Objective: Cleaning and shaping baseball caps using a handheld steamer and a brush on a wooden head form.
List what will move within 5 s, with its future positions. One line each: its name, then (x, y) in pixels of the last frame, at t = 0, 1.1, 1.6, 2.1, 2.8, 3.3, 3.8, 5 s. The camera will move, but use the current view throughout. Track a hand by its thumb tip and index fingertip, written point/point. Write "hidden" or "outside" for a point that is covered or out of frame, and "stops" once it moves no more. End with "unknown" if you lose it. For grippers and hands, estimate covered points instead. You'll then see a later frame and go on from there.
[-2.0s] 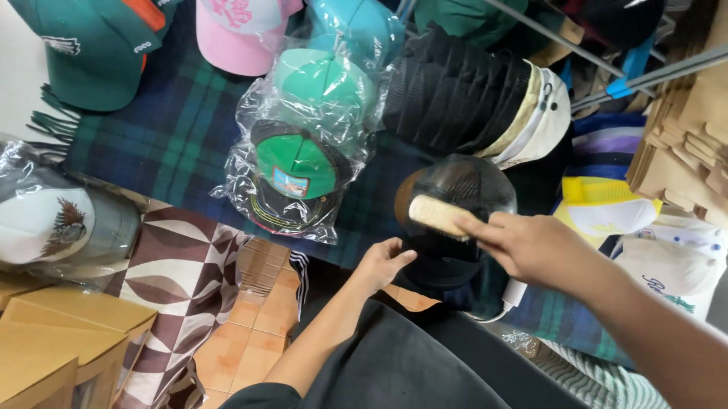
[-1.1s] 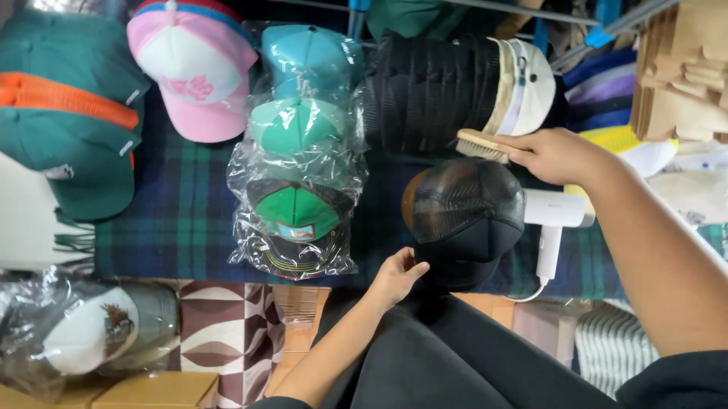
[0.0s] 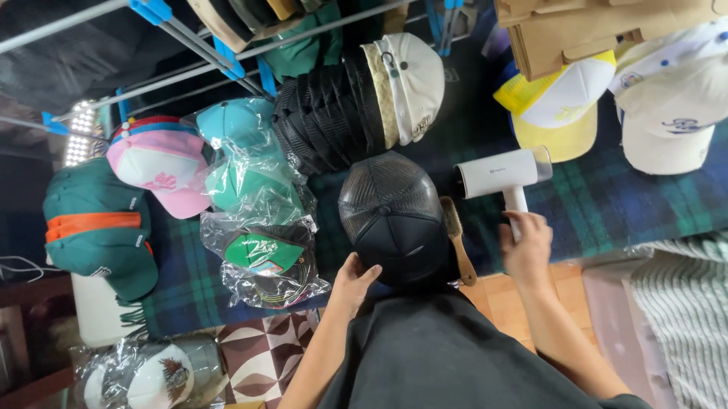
white handheld steamer: (506, 180) (496, 200) (456, 198) (488, 197) (397, 156) (466, 140) (400, 147) (277, 204)
left hand: (378, 269)/(370, 258) (381, 207)/(365, 181) (378, 206)/(366, 181) (378, 207)/(364, 182) (386, 215)/(352, 187) (390, 214)/(351, 186) (391, 215)/(339, 189) (366, 261)/(359, 232)
right hand: (506, 227)/(507, 216) (493, 238)/(493, 218) (468, 247)/(478, 218) (493, 234)/(496, 216) (449, 190)/(433, 140) (486, 175)/(491, 162) (443, 189)/(449, 136) (316, 201)/(306, 177)

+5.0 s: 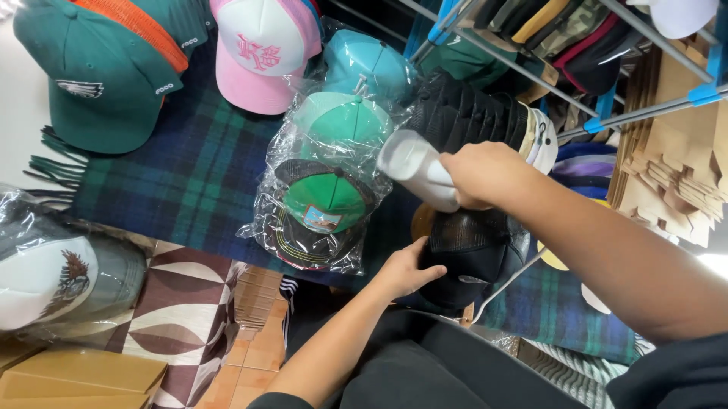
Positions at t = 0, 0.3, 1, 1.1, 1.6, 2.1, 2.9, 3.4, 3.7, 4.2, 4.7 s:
white handheld steamer: (421, 173) (411, 216) (528, 171) (536, 181) (590, 207) (582, 259) (586, 260) (571, 276) (578, 264) (497, 322) (474, 334)
black mesh trucker cap: (471, 248) (456, 261) (472, 250) (473, 249) (474, 246) (471, 243) (518, 253) (510, 240) (514, 243) (512, 240) (527, 249)
left hand: (447, 269)/(426, 238) (416, 254)/(421, 241) (418, 263)/(429, 255) (421, 261)/(430, 255) (422, 262)/(423, 252) (450, 286)/(444, 285) (518, 232)/(526, 220) (514, 228)/(524, 216) (516, 228)/(524, 215) (513, 231)/(520, 215) (525, 241)/(529, 214)
right hand: (460, 195)/(448, 167) (461, 235)/(437, 201) (552, 212)/(557, 170) (554, 230)/(563, 185) (586, 254)/(606, 223) (586, 311)/(592, 276) (572, 311)/(591, 277) (540, 321)/(577, 297) (535, 300)/(578, 287) (458, 348)/(483, 346) (442, 339)/(446, 340)

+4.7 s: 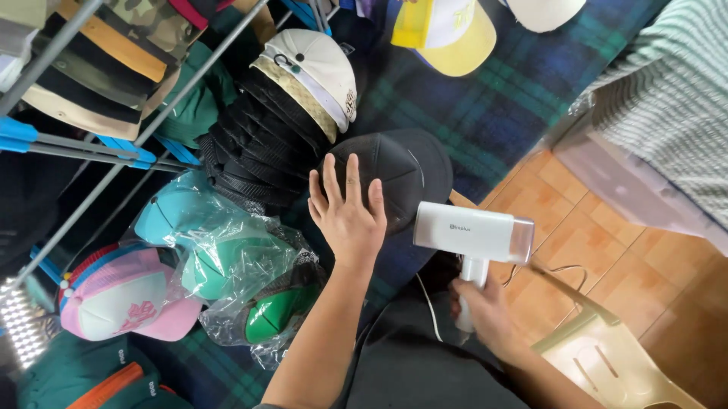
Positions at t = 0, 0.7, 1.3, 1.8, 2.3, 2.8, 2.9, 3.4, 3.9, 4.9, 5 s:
white handheld steamer: (473, 241) (474, 229) (477, 140) (453, 99) (445, 91) (447, 95) (462, 109) (444, 100) (483, 220) (458, 100) (461, 103)
black mesh trucker cap: (389, 180) (403, 169) (391, 158) (396, 146) (390, 148) (389, 152) (390, 153) (389, 168) (390, 179) (383, 191) (383, 192)
left hand: (376, 182)/(353, 157) (380, 178)/(358, 154) (381, 174)/(359, 153) (385, 169)/(360, 149) (383, 168)/(358, 147) (382, 170)/(358, 149) (382, 170)/(359, 149) (377, 177)/(359, 154) (382, 181)/(360, 159) (430, 229)/(417, 228) (434, 222)/(424, 222)
right hand: (455, 282)/(461, 274) (452, 273)/(457, 266) (489, 195)/(494, 199) (489, 139)/(476, 138) (488, 129)/(482, 130) (484, 129)/(477, 125) (496, 143)/(501, 131) (470, 147)/(472, 137) (488, 259)/(506, 268) (470, 131)/(476, 120) (486, 134)/(486, 115)

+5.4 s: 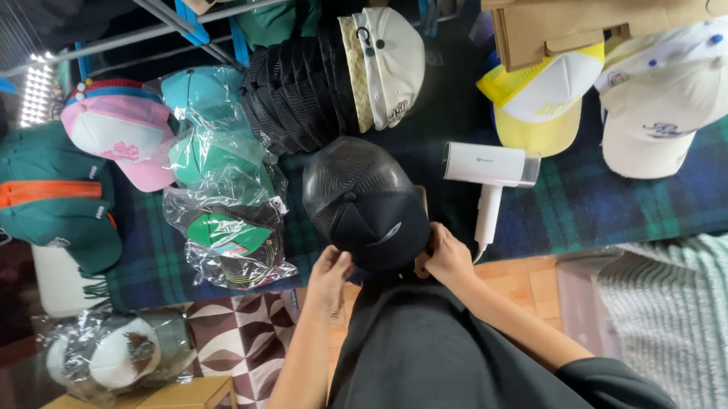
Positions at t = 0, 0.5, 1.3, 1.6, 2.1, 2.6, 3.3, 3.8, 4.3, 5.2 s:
wooden brush: (424, 233) (444, 251) (408, 243) (420, 226) (417, 196) (328, 262) (394, 245) (405, 231) (352, 228) (403, 163)
left hand: (349, 253)/(348, 249) (303, 196)/(303, 180) (367, 197)/(374, 169) (363, 192)/(373, 166) (359, 191)/(371, 167) (361, 189)/(371, 165) (360, 188)/(372, 165) (361, 186)/(374, 164) (302, 175)/(319, 142) (319, 174)/(323, 154)
right hand: (426, 257)/(429, 232) (457, 276)/(458, 270) (409, 270)/(419, 244) (414, 258)/(425, 232) (420, 220)/(432, 196) (340, 273)/(327, 265) (394, 262)/(415, 242) (405, 245)/(421, 227) (369, 261)/(357, 235) (424, 188)/(416, 164)

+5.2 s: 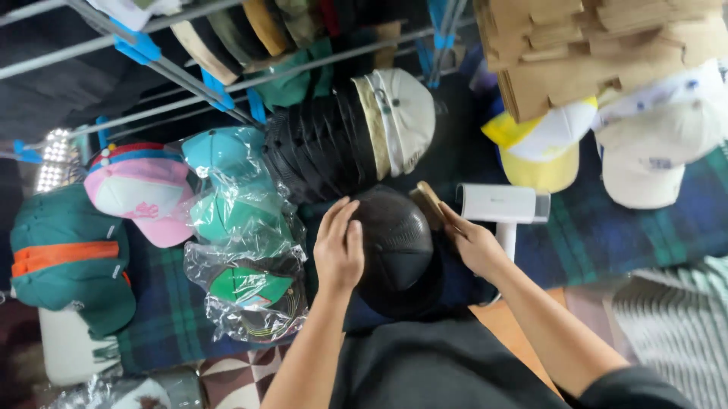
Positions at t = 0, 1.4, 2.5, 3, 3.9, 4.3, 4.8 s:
wooden brush: (433, 208) (340, 275) (438, 190) (444, 212) (348, 298) (339, 286) (379, 305)
black mesh trucker cap: (396, 250) (400, 241) (396, 244) (392, 248) (372, 256) (374, 266) (385, 255)
left hand: (352, 222)/(356, 203) (381, 293)/(373, 277) (374, 288)/(371, 285) (371, 288)/(373, 278) (325, 310)/(339, 285) (338, 300)/(327, 276) (383, 312)/(359, 300)
right hand: (450, 228)/(439, 205) (355, 271)/(375, 270) (451, 199)/(450, 172) (457, 228)/(456, 204) (370, 335)/(361, 297) (362, 259)/(347, 249) (362, 241)/(340, 229)

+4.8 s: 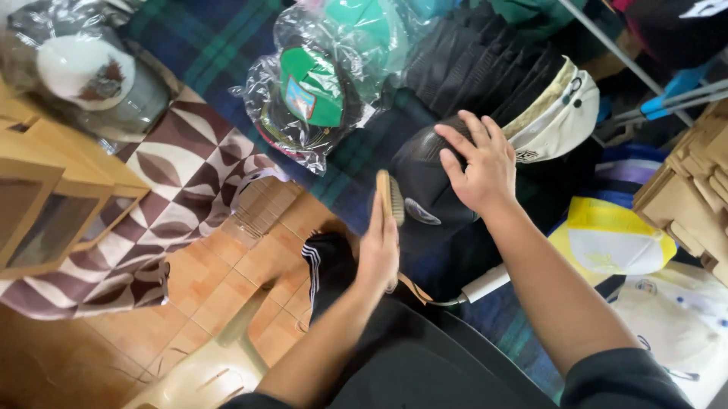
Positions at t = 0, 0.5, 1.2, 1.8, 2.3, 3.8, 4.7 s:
wooden brush: (388, 210) (404, 227) (437, 163) (385, 214) (386, 232) (380, 175) (412, 146)
left hand: (389, 216)/(375, 192) (409, 240)/(392, 215) (446, 191)/(437, 151) (396, 235)/(391, 215) (396, 249)/(379, 215) (384, 179)/(373, 155) (411, 170)/(401, 140)
right hand: (444, 153)/(439, 128) (451, 151)/(447, 125) (474, 139)/(464, 119) (469, 144)/(470, 121) (469, 145)/(470, 121) (458, 153)/(466, 123) (443, 171)/(469, 126)

